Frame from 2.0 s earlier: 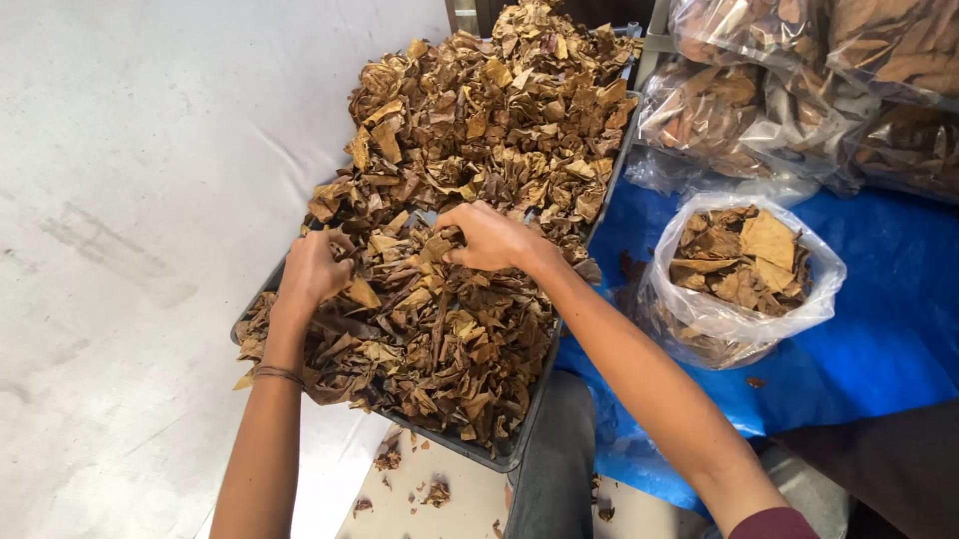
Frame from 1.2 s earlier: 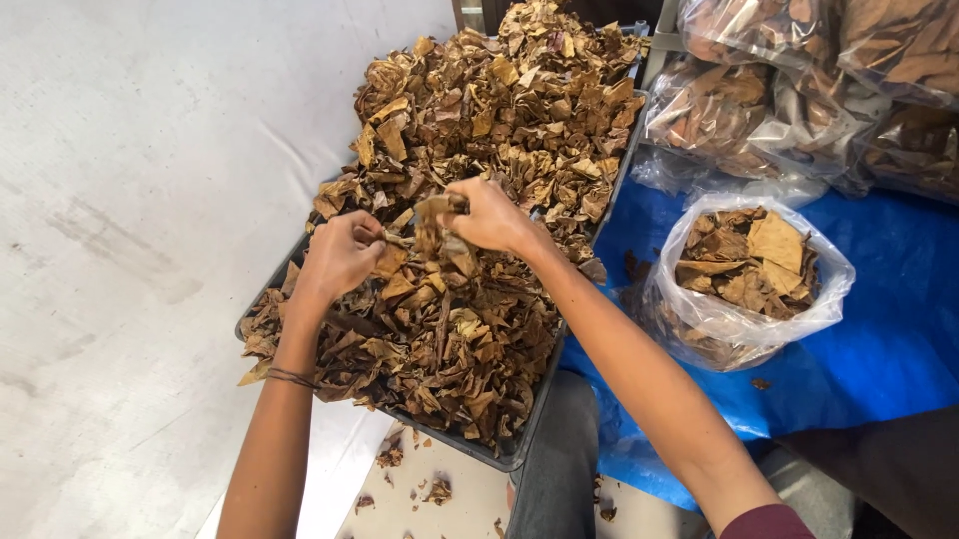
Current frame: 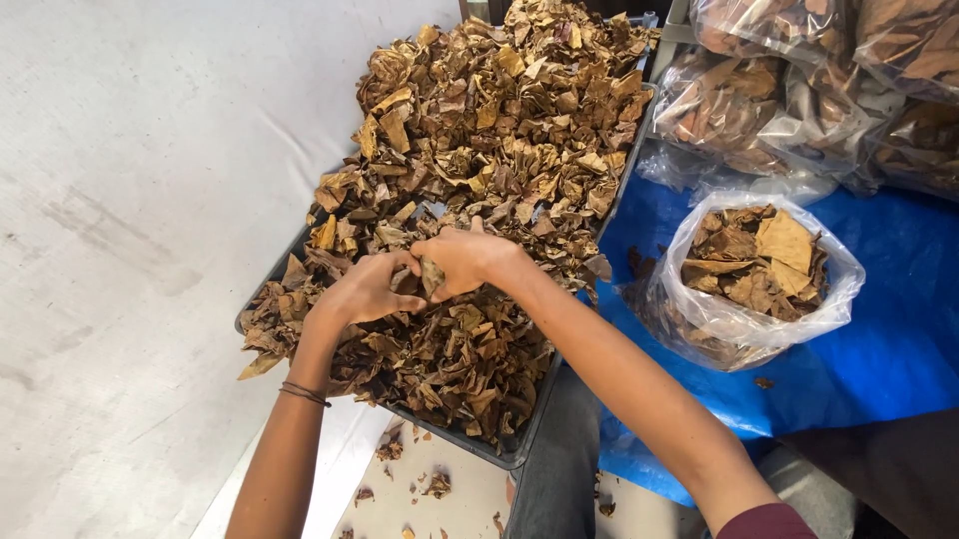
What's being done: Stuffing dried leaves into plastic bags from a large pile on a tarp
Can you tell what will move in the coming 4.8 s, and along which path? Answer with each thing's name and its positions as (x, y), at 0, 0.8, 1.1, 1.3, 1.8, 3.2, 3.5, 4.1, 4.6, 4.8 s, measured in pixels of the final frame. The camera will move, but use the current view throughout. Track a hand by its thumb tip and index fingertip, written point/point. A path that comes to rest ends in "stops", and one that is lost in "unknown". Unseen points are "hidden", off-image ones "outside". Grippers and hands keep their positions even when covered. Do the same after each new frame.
open clear plastic bag of dried leaves: (749, 281) (749, 281) (749, 281) (749, 281) (749, 281) (749, 281) (749, 281) (776, 310) stops
handful of dried leaves with a yellow leaf: (418, 279) (431, 244) (444, 221) (485, 199) (728, 188) (779, 251) (768, 248) (756, 269) hidden hidden
left hand: (419, 309)/(418, 277) (395, 271)/(406, 255) (411, 244)/(419, 226) (447, 215)/(457, 195) (673, 215)/(692, 193) (761, 259)/(781, 244) (729, 231)/(745, 209) (716, 254)/(727, 224) (713, 239)/(724, 215) (716, 240)/(725, 215)
right hand: (437, 303)/(425, 273) (446, 237)/(434, 219) (467, 218)/(456, 191) (511, 199)/(504, 166) (762, 201)/(764, 157) (779, 260)/(773, 221) (766, 265)/(808, 220) (726, 281)/(744, 235) (802, 242)/(802, 218) (807, 227)/(834, 180)

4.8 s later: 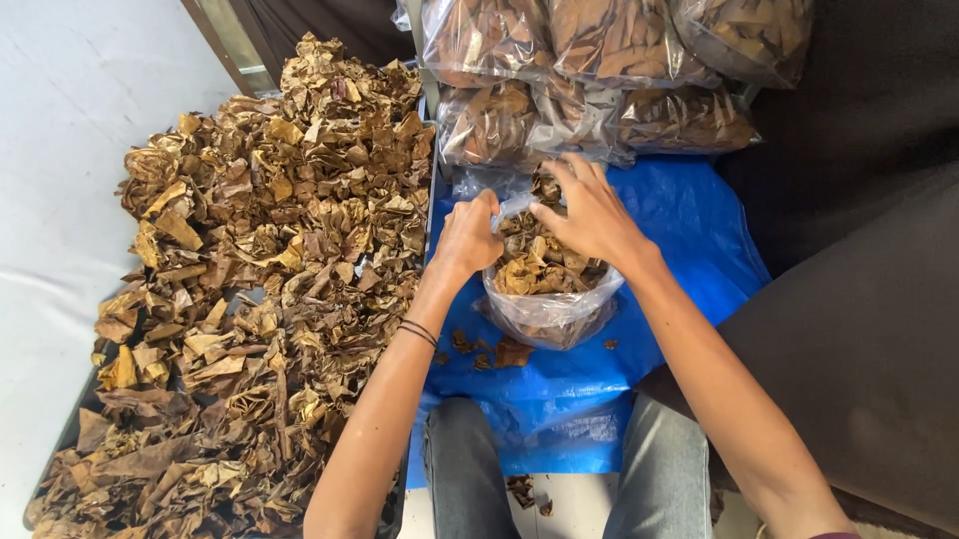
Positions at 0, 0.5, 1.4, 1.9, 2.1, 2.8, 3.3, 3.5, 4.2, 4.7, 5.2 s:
left hand: (494, 235)/(493, 212) (494, 234)/(494, 209) (494, 232)/(496, 207) (504, 230)/(481, 201) (492, 223)/(478, 218) (495, 229)/(495, 221) (499, 230)/(500, 227) (499, 231)/(503, 227) (498, 222)/(493, 215) (498, 209)/(493, 212) (493, 208)/(489, 213)
right hand: (540, 208)/(546, 166) (525, 231)/(513, 220) (504, 257)/(499, 253) (512, 240)/(500, 242) (514, 245)/(516, 224) (514, 295)/(519, 229) (529, 289)/(543, 273) (517, 294)/(548, 270) (503, 286)/(525, 263) (557, 208)/(557, 194) (589, 297)/(587, 281)

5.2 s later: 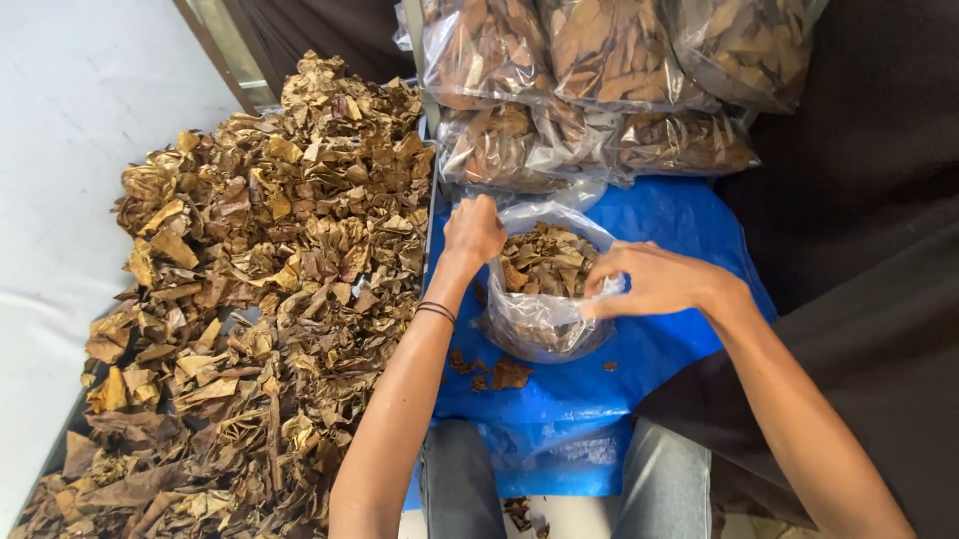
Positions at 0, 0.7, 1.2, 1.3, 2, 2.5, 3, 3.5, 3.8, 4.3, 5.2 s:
left hand: (493, 222)/(489, 227) (495, 221)/(493, 228) (500, 223)/(496, 224) (500, 224)/(496, 230) (501, 230)/(495, 232) (512, 233)/(495, 226) (509, 239)/(493, 231) (501, 231)/(499, 231) (497, 220)/(501, 224) (494, 225)/(492, 226) (512, 240)/(491, 225)
right hand: (588, 314)/(586, 297) (632, 299)/(618, 298) (621, 295)/(605, 289) (623, 318)/(607, 313) (599, 263)/(600, 253) (597, 253)/(600, 242) (581, 262)/(572, 245) (538, 298)/(549, 274) (537, 294)/(560, 290) (525, 275)/(531, 243) (537, 249)/(533, 226)

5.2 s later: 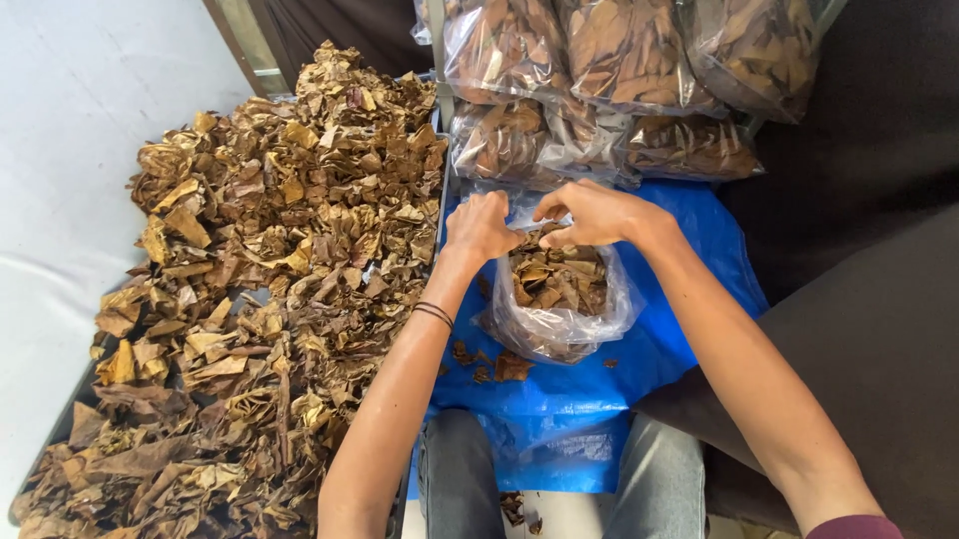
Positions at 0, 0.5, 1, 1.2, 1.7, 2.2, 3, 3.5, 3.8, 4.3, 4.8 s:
handful of crumpled brown dried leaves: hidden hidden hidden hidden (291, 312) (286, 304) (321, 251) (451, 201) (531, 206) (525, 250) hidden
left hand: (521, 236)/(500, 220) (517, 239)/(496, 222) (371, 255)/(357, 240) (323, 282)/(313, 271) (272, 344)/(271, 319) (260, 335)/(249, 312) (316, 257)/(295, 246) (431, 213)/(419, 188) (493, 229)/(479, 210) (495, 235)/(497, 224) (499, 232)/(505, 232)
right hand: (547, 244)/(543, 222) (513, 219)/(509, 206) (421, 254)/(419, 240) (365, 296)/(362, 273) (330, 338)/(318, 302) (315, 300)/(307, 280) (339, 239)/(339, 241) (466, 194)/(459, 193) (537, 209)/(539, 199) (531, 257)/(524, 243) (515, 252)/(523, 254)

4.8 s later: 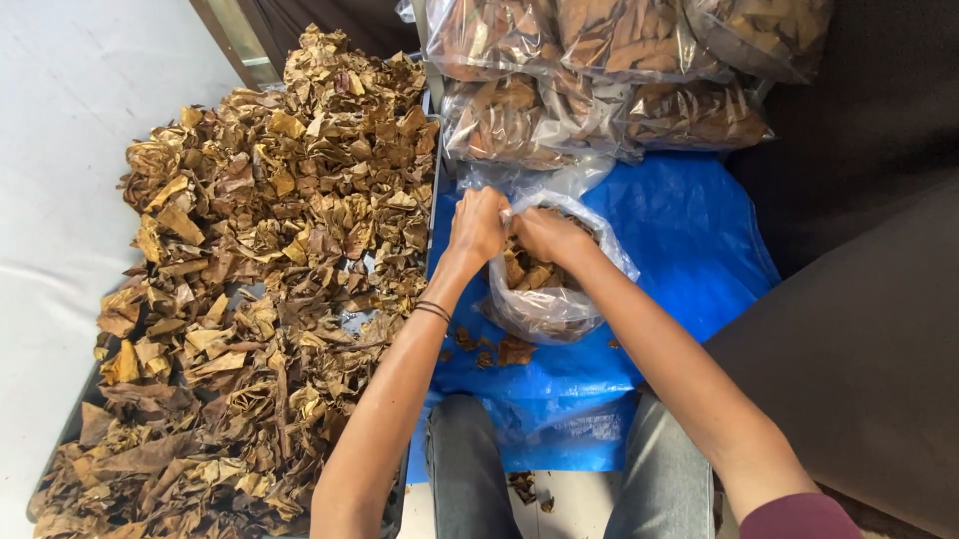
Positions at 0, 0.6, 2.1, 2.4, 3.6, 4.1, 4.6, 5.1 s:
left hand: (505, 222)/(511, 222) (494, 201)/(498, 189) (494, 197)/(494, 189) (494, 197)/(494, 189) (490, 188)/(492, 192) (495, 194)/(501, 202) (496, 193)/(500, 197) (489, 187)/(494, 183)
right hand: (523, 242)/(531, 243) (524, 228)/(520, 206) (561, 254)/(560, 248) (582, 302)/(569, 278) (572, 312)/(565, 288) (592, 244)/(589, 236) (620, 229)/(623, 205) (629, 204)/(627, 194)

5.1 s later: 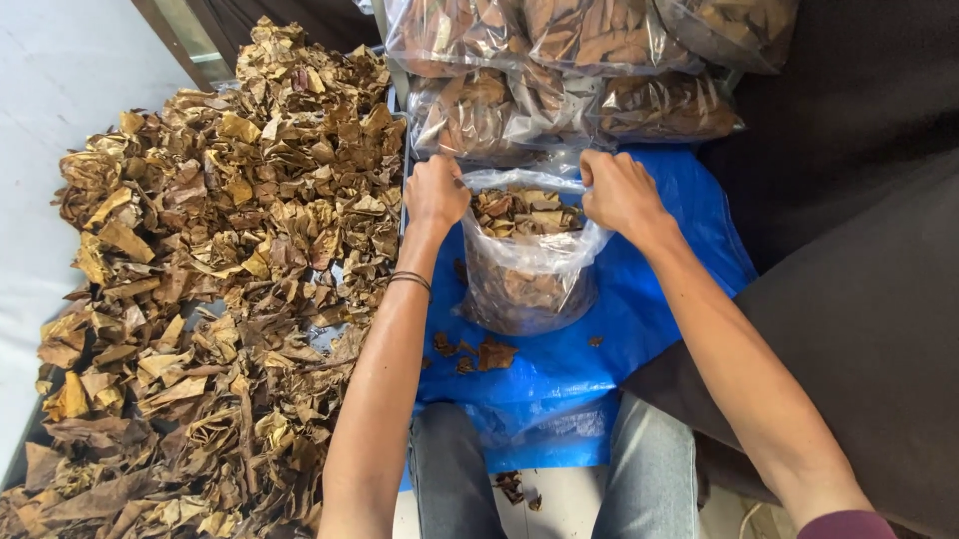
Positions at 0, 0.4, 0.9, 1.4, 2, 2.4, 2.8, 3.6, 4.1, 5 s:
open clear plastic bag of dried leaves: (529, 255) (531, 259) (528, 263) (520, 266) (520, 266) (520, 266) (520, 266) (524, 268) (515, 272) (519, 256)
left hand: (454, 184)/(458, 179) (458, 190)/(462, 187) (462, 199)/(464, 198) (481, 221)/(456, 181) (488, 240)/(459, 207) (481, 241)/(450, 214) (479, 238)/(448, 207) (471, 233)/(452, 201) (427, 218)/(406, 193) (231, 306)/(205, 293)
right hand: (593, 197)/(590, 187) (587, 208)/(591, 200) (510, 248)/(501, 217) (540, 259)/(495, 214) (513, 262)/(497, 223) (505, 258)/(493, 217) (497, 229)/(492, 199) (503, 221)/(498, 204) (477, 210)/(469, 196) (286, 287)/(274, 255)

